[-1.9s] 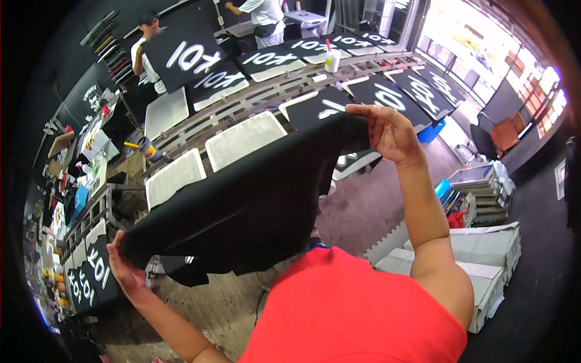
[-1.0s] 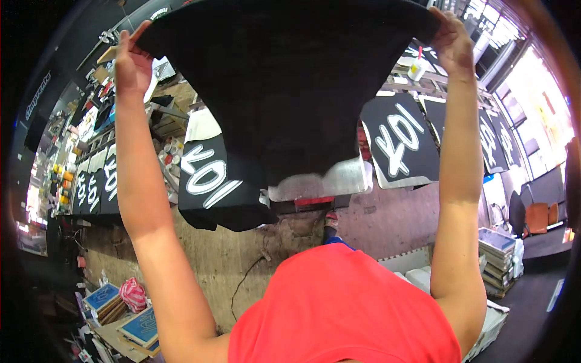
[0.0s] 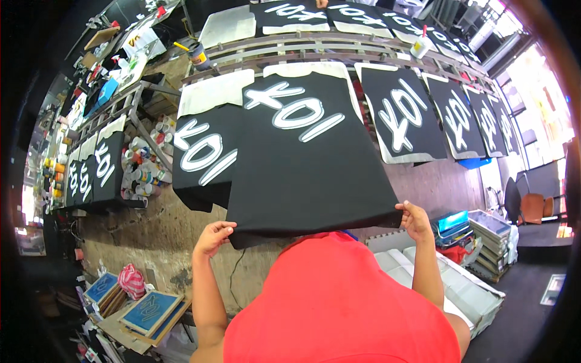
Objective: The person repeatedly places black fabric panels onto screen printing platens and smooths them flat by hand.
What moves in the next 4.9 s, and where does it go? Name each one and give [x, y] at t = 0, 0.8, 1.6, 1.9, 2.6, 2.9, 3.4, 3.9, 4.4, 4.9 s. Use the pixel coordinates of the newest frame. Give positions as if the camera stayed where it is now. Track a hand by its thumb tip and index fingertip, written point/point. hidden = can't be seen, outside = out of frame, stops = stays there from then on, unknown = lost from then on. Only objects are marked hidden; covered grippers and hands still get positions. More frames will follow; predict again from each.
black fabric panel with white KOI print: [304, 154] [299, 141] stops
black fabric panel with white KOI print: [399, 113] [399, 113] [399, 113] [399, 113] [399, 114] [393, 120] [393, 124] [394, 124] stops
left hand: [231, 229]/[233, 226] [245, 248]/[241, 243] [385, 207]/[379, 201] [406, 186]/[400, 181] [435, 160]/[434, 163] [425, 162]/[424, 166] [418, 153]/[416, 151] [417, 156]/[418, 158] [407, 148]/[406, 146] [402, 155]/[403, 154]
right hand: [407, 202]/[398, 207] [393, 227]/[395, 227] [430, 186]/[438, 186] [427, 164]/[428, 163] [434, 143]/[431, 139] [427, 96]/[426, 96] [409, 88]/[413, 90] [410, 83]/[407, 78] [415, 94]/[412, 93] [420, 94]/[421, 94]

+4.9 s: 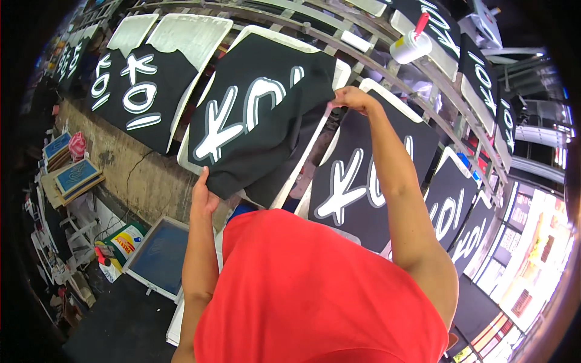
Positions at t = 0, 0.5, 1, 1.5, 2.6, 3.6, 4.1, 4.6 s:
black fabric panel with white KOI print: [263, 118] [265, 118] [269, 120] [263, 108] outside [237, 139] [230, 154] [248, 123]
left hand: [204, 167]/[220, 164] [203, 167]/[216, 164] [205, 167]/[217, 164] [236, 160]/[253, 152] unknown
right hand: [329, 106]/[333, 106] [362, 73]/[359, 76] [347, 102]/[348, 106] [338, 30]/[333, 42] unknown

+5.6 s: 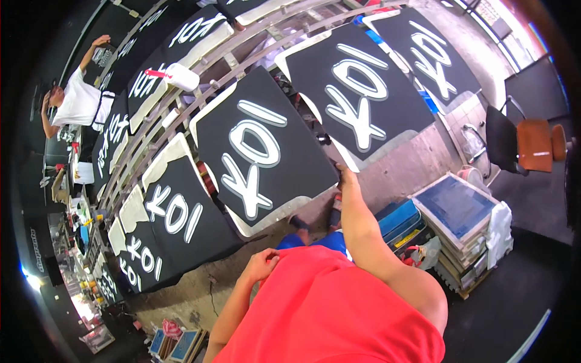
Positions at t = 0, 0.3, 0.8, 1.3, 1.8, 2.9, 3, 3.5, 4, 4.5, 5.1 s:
black fabric panel with white KOI print: [259, 150] [255, 148] [242, 149] [252, 144] [258, 149] [253, 147] [251, 148] [231, 161] [184, 136] [133, 109] [173, 70]
left hand: [277, 257]/[278, 253] [288, 217]/[291, 215] [271, 178]/[282, 182] [291, 196]/[283, 192] [310, 234]/[307, 232] [299, 216]/[306, 216] [297, 214]/[304, 212] [183, 244]/[185, 231] unknown
right hand: [339, 162]/[335, 163] [339, 170]/[339, 165] [326, 180]/[328, 178] [310, 132]/[312, 138] [324, 135]/[325, 140] [289, 106]/[301, 105] [282, 96]/[292, 98] [139, 115]/[148, 112] unknown

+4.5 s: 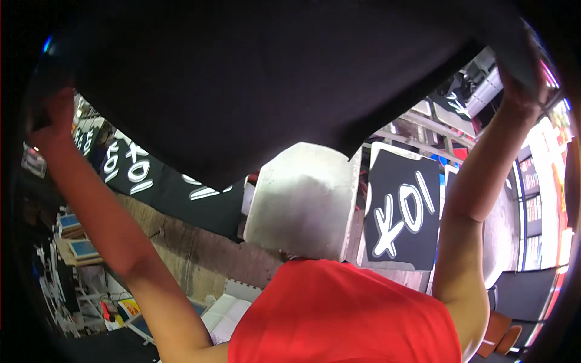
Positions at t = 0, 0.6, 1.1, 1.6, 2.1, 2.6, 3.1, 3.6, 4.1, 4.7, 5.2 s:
black fabric panel with white KOI print: [272, 77] [321, 86] [297, 208] [294, 233] [300, 206] stops
black fabric panel with white KOI print: [401, 211] [401, 211] [401, 211] [401, 211] [401, 211] [401, 211] [405, 210] [401, 208] [387, 212] [394, 212] [388, 203]

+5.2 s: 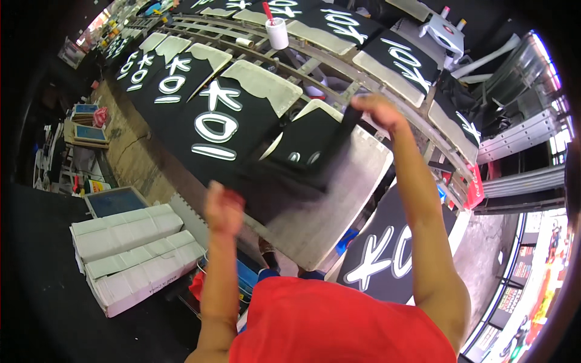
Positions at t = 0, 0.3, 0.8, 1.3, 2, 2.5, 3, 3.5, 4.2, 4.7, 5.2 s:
black fabric panel with white KOI print: [295, 163] [256, 119] [329, 138] [396, 246] [321, 200] [281, 147] [274, 163] [323, 142] [294, 190] [276, 221] [296, 195]
left hand: [215, 186]/[221, 184] [79, 140]/[87, 137] [209, 140]/[237, 147] [266, 153]/[300, 178] [138, 139]/[163, 92] [115, 55]/[127, 35] [101, 88]/[109, 66] outside [148, 131]/[159, 113] [180, 217]/[186, 211] [202, 228]/[206, 220]
right hand: [354, 100]/[355, 106] [370, 44]/[365, 55] unknown

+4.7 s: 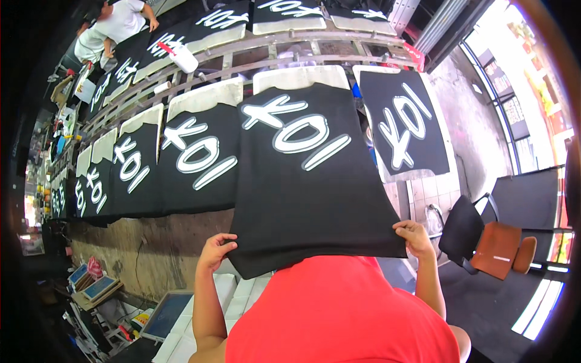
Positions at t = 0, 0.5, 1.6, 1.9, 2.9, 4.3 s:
black fabric panel with white KOI print: [309, 177] [301, 154] hidden hidden hidden hidden
black fabric panel with white KOI print: [404, 123] [404, 123] [482, 104] [474, 106] [449, 89] [458, 88]
left hand: [235, 246]/[235, 238] [258, 246]/[254, 238] [432, 208]/[423, 194] [445, 178]/[442, 169] [454, 162]/[450, 162] [445, 179]/[436, 176]
right hand: [398, 231]/[396, 228] [391, 238]/[390, 238] [449, 166]/[451, 162] [455, 167]/[452, 160] [409, 98]/[406, 99] [449, 83]/[446, 84]

